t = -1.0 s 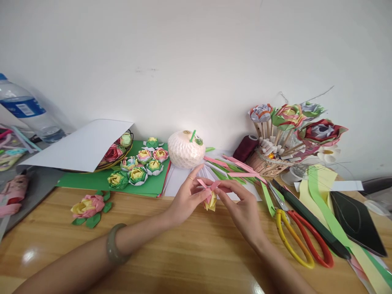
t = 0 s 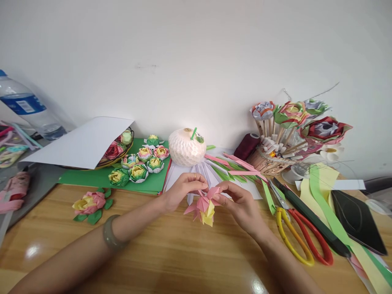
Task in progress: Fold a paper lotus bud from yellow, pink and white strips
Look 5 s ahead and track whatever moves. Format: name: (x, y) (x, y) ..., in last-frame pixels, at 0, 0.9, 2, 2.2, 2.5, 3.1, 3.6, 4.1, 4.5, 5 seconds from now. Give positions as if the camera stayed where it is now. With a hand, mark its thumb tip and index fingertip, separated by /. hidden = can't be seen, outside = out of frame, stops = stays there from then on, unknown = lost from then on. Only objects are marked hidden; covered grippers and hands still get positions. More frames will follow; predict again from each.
pink and yellow paper lotus bud: (205, 207) (205, 210) (207, 209) (207, 209) (207, 208) (207, 205) (208, 207) (210, 189) stops
left hand: (207, 185)/(207, 191) (214, 199)/(210, 196) (212, 198)/(209, 194) (212, 198)/(209, 193) (211, 194)/(207, 193) (209, 194)/(205, 193) (211, 195)/(207, 197) (209, 184)/(210, 184) stops
right hand: (214, 195)/(214, 198) (212, 199)/(213, 199) (211, 195)/(214, 198) (211, 194)/(216, 199) (212, 194)/(213, 199) (210, 193)/(210, 200) (213, 195)/(214, 203) (223, 187)/(221, 187) (216, 187)/(216, 198) (222, 186)/(224, 199)

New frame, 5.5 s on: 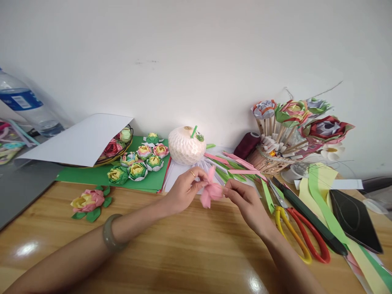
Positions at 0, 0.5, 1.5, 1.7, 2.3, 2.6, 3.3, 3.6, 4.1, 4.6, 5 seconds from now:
pink and yellow paper lotus bud: (211, 189) (212, 195) (218, 188) (216, 188) (214, 198) (214, 200) (216, 202) (214, 203) (209, 207) (209, 201) (210, 204)
left hand: (205, 179)/(205, 181) (208, 185)/(205, 185) (208, 189)/(222, 180) (208, 188)/(220, 181) (212, 189)/(212, 185) (214, 191)/(217, 188) (217, 194)/(212, 192) (215, 193)/(212, 193) (215, 194)/(211, 193) (212, 189)/(207, 188) (212, 193)/(209, 194)
right hand: (225, 186)/(230, 199) (220, 185)/(213, 182) (225, 186)/(223, 182) (224, 186)/(224, 185) (216, 191)/(215, 192) (216, 192)/(215, 193) (215, 193)/(215, 195) (216, 192)/(216, 193) (214, 194)/(216, 196) (213, 191)/(214, 197) (214, 194)/(212, 197)

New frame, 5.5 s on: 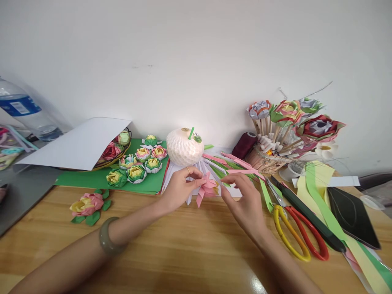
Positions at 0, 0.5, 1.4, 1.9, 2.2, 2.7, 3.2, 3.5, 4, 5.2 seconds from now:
pink and yellow paper lotus bud: (208, 188) (209, 189) (210, 181) (210, 194) (207, 198) (208, 197) (210, 197) (210, 198) (210, 199) (208, 206)
left hand: (207, 181)/(205, 182) (205, 181)/(205, 182) (199, 167)/(196, 172) (207, 180)/(206, 178) (214, 186)/(209, 187) (214, 188)/(211, 184) (212, 187)/(208, 185) (212, 188)/(208, 187) (212, 189)/(208, 188) (212, 194)/(208, 193)
right hand: (220, 186)/(218, 186) (217, 185)/(221, 198) (225, 181)/(229, 195) (218, 184)/(218, 186) (213, 189)/(211, 188) (212, 187)/(209, 187) (215, 190)/(213, 186) (215, 190)/(212, 189) (214, 190)/(213, 189) (211, 192)/(212, 194)

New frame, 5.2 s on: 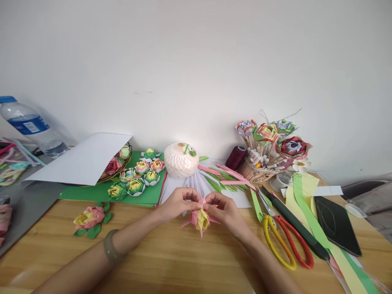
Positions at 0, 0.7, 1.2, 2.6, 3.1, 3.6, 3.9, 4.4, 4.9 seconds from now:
pink and yellow paper lotus bud: (200, 217) (199, 214) (199, 212) (201, 198) (201, 198) (198, 192) (202, 199) (206, 209) (205, 207)
left hand: (203, 206)/(201, 204) (201, 202)/(202, 201) (201, 202)/(197, 205) (197, 195)/(198, 197) (196, 193)/(196, 196) (190, 182)/(190, 187) (195, 188)/(194, 192) (202, 197)/(204, 197) (204, 203)/(206, 200)
right hand: (203, 204)/(204, 206) (202, 202)/(201, 205) (204, 204)/(203, 209) (207, 198)/(210, 210) (208, 200)/(213, 212) (218, 195)/(223, 209) (225, 186)/(221, 184) (212, 199)/(207, 197) (210, 207)/(204, 197)

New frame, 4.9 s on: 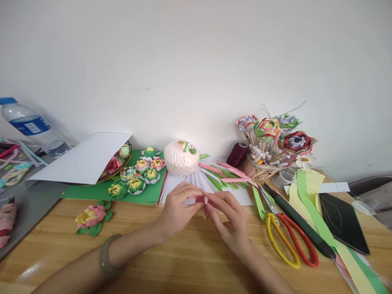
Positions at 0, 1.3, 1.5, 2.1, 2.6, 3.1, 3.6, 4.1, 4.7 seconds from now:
pink and yellow paper lotus bud: (205, 205) (204, 207) (205, 206) (212, 201) (216, 196) (208, 211) (204, 214) (201, 210) (201, 212)
left hand: (204, 201)/(206, 198) (201, 203)/(210, 194) (199, 201)/(206, 192) (209, 197)/(210, 190) (213, 191)/(215, 185) (204, 204)/(208, 203) (198, 212)/(205, 210) (196, 211)/(201, 208) (192, 222)/(200, 223)
right hand: (210, 204)/(204, 195) (209, 204)/(204, 195) (209, 201)/(205, 195) (216, 191)/(210, 199) (222, 189)/(217, 186) (213, 205)/(210, 200) (208, 214)/(205, 210) (208, 214)/(205, 213) (210, 228)/(204, 218)

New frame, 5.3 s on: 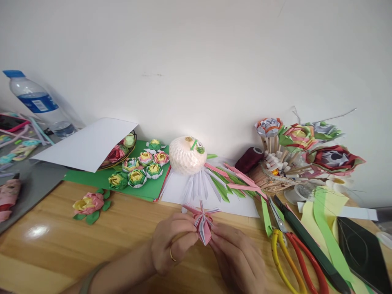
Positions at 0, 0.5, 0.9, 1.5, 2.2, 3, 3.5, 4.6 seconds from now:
pink and yellow paper lotus bud: (203, 223) (203, 226) (203, 228) (204, 229) (205, 230) (200, 238) (200, 236) (199, 233)
left hand: (194, 232)/(201, 239) (192, 247)/(201, 247) (187, 250)/(199, 249) (197, 238)/(202, 243) (202, 237)/(205, 238) (206, 236)/(204, 237) (204, 223)/(197, 225) (200, 218)/(197, 218)
right hand: (212, 241)/(208, 236) (218, 250)/(208, 245) (215, 248)/(209, 248) (216, 244)/(207, 247) (216, 246)/(209, 247) (213, 238)/(209, 246) (206, 221)/(209, 227) (201, 218)/(201, 222)

